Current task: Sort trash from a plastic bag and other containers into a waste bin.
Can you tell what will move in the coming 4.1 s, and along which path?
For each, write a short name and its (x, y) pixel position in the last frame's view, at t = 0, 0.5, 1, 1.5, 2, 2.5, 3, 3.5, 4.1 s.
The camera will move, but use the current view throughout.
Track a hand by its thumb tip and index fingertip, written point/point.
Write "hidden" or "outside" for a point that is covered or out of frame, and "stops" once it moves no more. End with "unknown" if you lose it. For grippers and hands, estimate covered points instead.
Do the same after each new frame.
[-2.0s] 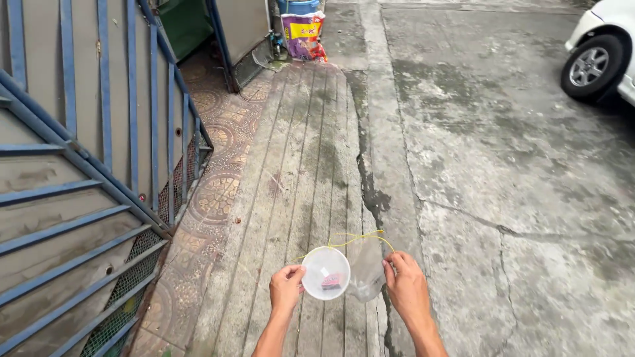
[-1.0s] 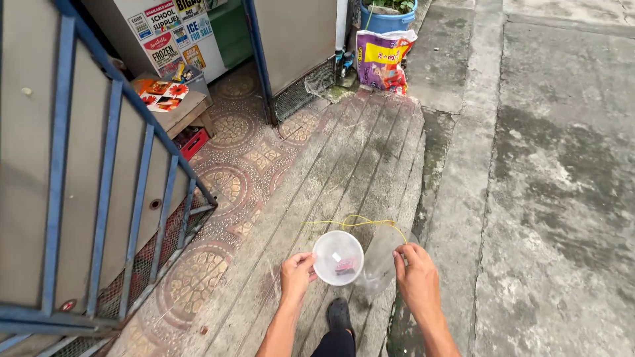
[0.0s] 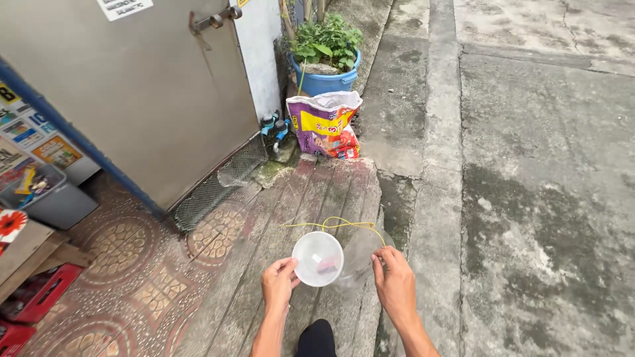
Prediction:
round translucent plastic tub: (317, 259) (334, 143) (334, 96) (329, 76) hidden hidden hidden hidden hidden
clear plastic with yellow string: (361, 253) (364, 123) (358, 77) (345, 58) hidden hidden hidden hidden hidden
left hand: (294, 260)/(296, 258) (318, 142)/(318, 145) (322, 96)/(322, 100) (326, 81)/(324, 86) (314, 123)/(312, 125) (287, 139)/(292, 145) (241, 200)/(243, 205) (155, 232)/(163, 236) (19, 249)/outside
right hand: (374, 256)/(377, 252) (373, 126)/(375, 124) (369, 78)/(370, 78) (351, 64)/(352, 60) (346, 109)/(341, 109) (294, 109)/(300, 111) (236, 165)/(236, 170) (152, 207)/(171, 210) (34, 228)/(23, 222)

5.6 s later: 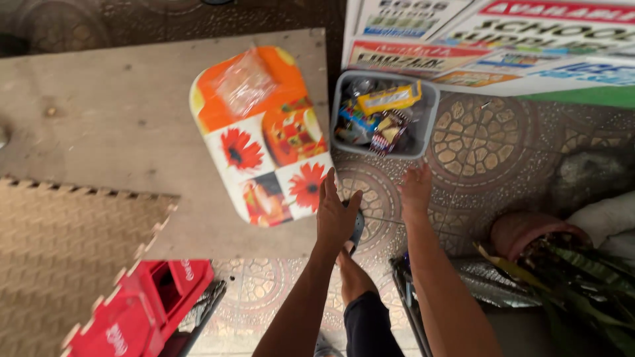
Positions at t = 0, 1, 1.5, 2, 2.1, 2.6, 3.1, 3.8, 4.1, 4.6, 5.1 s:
gray plastic waste bin: (385, 115) (420, 205) (424, 351) outside outside outside outside outside outside outside outside
brown striped wafer wrapper: (388, 132) (388, 132) (388, 132) (388, 132) (388, 132) (388, 132) (388, 132) (388, 132) (388, 132) outside outside
left hand: (360, 193)/(329, 169) (335, 266)/(322, 248) (322, 349)/(311, 314) outside outside outside outside outside outside outside outside
right hand: (409, 169)/(421, 162) (444, 251)/(445, 247) outside outside outside outside outside outside outside outside outside

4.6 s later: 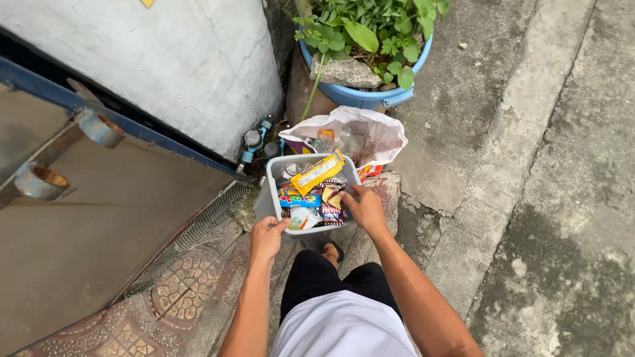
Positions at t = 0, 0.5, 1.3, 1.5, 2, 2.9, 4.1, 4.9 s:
gray plastic waste bin: (312, 193) (308, 177) (328, 170) (330, 170) (334, 168) (339, 166) (342, 165) (345, 163)
brown striped wafer wrapper: (332, 203) (331, 177) hidden hidden hidden hidden hidden hidden
yellow butter toast wrapper: (317, 173) (317, 173) (307, 180) (313, 180) (313, 159) (367, 128) hidden hidden
small clear plastic wrapper: hidden hidden hidden hidden (345, 135) (345, 135) (371, 102) hidden
clear plastic bottle: (292, 171) (292, 171) (292, 171) (292, 171) (292, 171) (292, 171) (292, 171) (321, 163)
left hand: (288, 219)/(284, 228) (293, 203)/(291, 213) (319, 201)/(318, 211) (322, 198)/(320, 208) (330, 194)/(329, 206) (329, 197)/(328, 208) (327, 190)/(329, 203) (324, 184)/(330, 197)
right hand: (343, 193)/(353, 186) (342, 166)/(344, 170) (341, 149)/(324, 133) (339, 155)/(329, 144) (338, 148)/(331, 132) (369, 127)/(367, 120) (368, 131)/(365, 106) (324, 156)/(336, 142)

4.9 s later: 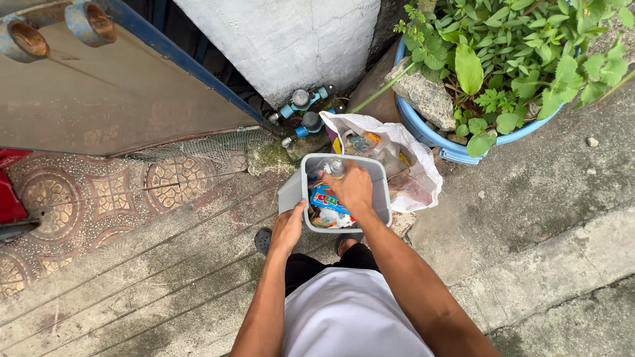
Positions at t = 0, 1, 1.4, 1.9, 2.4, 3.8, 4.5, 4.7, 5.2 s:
gray plastic waste bin: (339, 193) (332, 186) (332, 185) (337, 186) (333, 185) (328, 183) (327, 181) (328, 183) (334, 188)
clear plastic bottle: (334, 169) (397, 161) (390, 161) stops
brown striped wafer wrapper: hidden (311, 190) (311, 190) (313, 192) (390, 163) hidden hidden hidden hidden
bunch of colorful snack wrappers: (328, 203) (328, 203) (328, 203) (328, 203) (328, 203) (374, 188) (422, 171) (428, 176) hidden
left hand: (302, 200)/(304, 212) (296, 195)/(299, 209) (297, 195)/(300, 209) (304, 196)/(305, 214) (300, 199)/(302, 205) (309, 209)/(303, 218) (301, 207)/(296, 216) (300, 211)/(295, 219) (300, 213)/(298, 219)
right hand: (322, 174)/(347, 167) (417, 169)/(438, 171) (329, 194)/(338, 181) (321, 196)/(327, 195) (399, 180)/(405, 177) (364, 185)/(371, 176) (408, 173)/(425, 168) (377, 178)/(384, 167) (329, 207)/(343, 198)

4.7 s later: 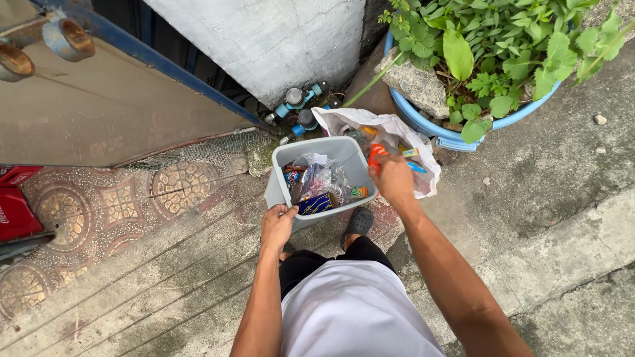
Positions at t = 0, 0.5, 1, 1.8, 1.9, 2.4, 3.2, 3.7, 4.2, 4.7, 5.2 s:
gray plastic waste bin: (322, 178) (327, 183) (327, 181) (329, 189) (332, 191) (341, 198) (340, 184) (318, 181) (325, 179) (328, 178) (311, 175)
dark blue can: (316, 204) (315, 210) (356, 165) (395, 151) (395, 151) hidden hidden hidden hidden hidden hidden
bluish translucent plastic bag: (316, 177) (316, 177) (316, 177) (311, 185) (314, 186) (322, 187) (314, 181) (307, 166) (333, 152) (356, 141) (408, 126)
left hand: (296, 208)/(292, 216) (296, 210)/(294, 217) (298, 209)/(296, 217) (291, 220)/(290, 225) (293, 221)/(292, 226) (297, 217)/(298, 223) (300, 207)/(301, 215) (292, 201)/(296, 211) (295, 197)/(297, 206) (298, 190)/(301, 199) (284, 189)/(289, 198)
right hand: (371, 170)/(378, 159) (326, 203)/(341, 193) (370, 175)/(371, 175) (326, 181)/(325, 182) (330, 182)/(330, 184) (341, 199)/(343, 199) (341, 191)/(331, 181) (335, 174)/(332, 168) (371, 160)/(366, 154) (404, 137)/(405, 131) (458, 125)/(461, 118)

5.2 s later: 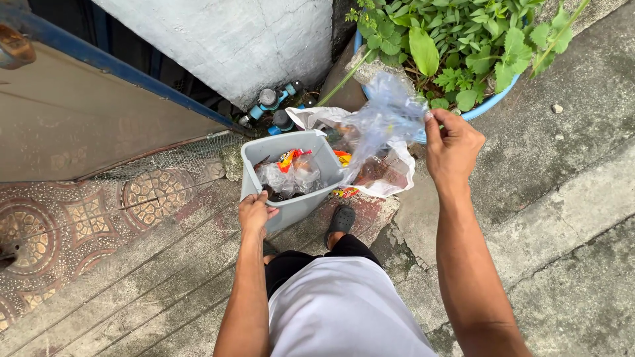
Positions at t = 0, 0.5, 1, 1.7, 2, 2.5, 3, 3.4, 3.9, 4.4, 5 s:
gray plastic waste bin: (291, 174) (286, 172) (289, 170) (301, 176) (302, 178) (306, 174) (312, 174) (311, 176) (304, 171) (305, 174) (308, 175)
bluish translucent plastic bag: (382, 119) (373, 145) (350, 141) (323, 130) (330, 132) stops
crumpled clear plastic with orange wrapper: (280, 173) (280, 173) (280, 173) (280, 173) (280, 173) (280, 173) (286, 174) (289, 164) (363, 132) (369, 145) (369, 145)
clear plastic bag with red print: (307, 176) (307, 176) (307, 176) (307, 176) (307, 176) (307, 176) (307, 176) (307, 176) (307, 176) (294, 180) (313, 173)
left hand: (264, 190)/(269, 198) (256, 192)/(262, 201) (262, 192)/(267, 200) (267, 198)/(271, 209) (270, 201)/(273, 212) (275, 198)/(277, 207) (284, 201)/(283, 208) (286, 206)/(284, 206) (278, 203)/(278, 202) stops
right hand: (429, 116)/(432, 109) (394, 132)/(396, 129) (330, 166)/(327, 156) (337, 145)/(340, 139) (341, 150)/(344, 146) (336, 156)/(340, 145) (295, 179)/(303, 171) (304, 169)/(305, 166) (374, 144)/(379, 138) (310, 194)/(304, 181) (325, 182)/(325, 179)

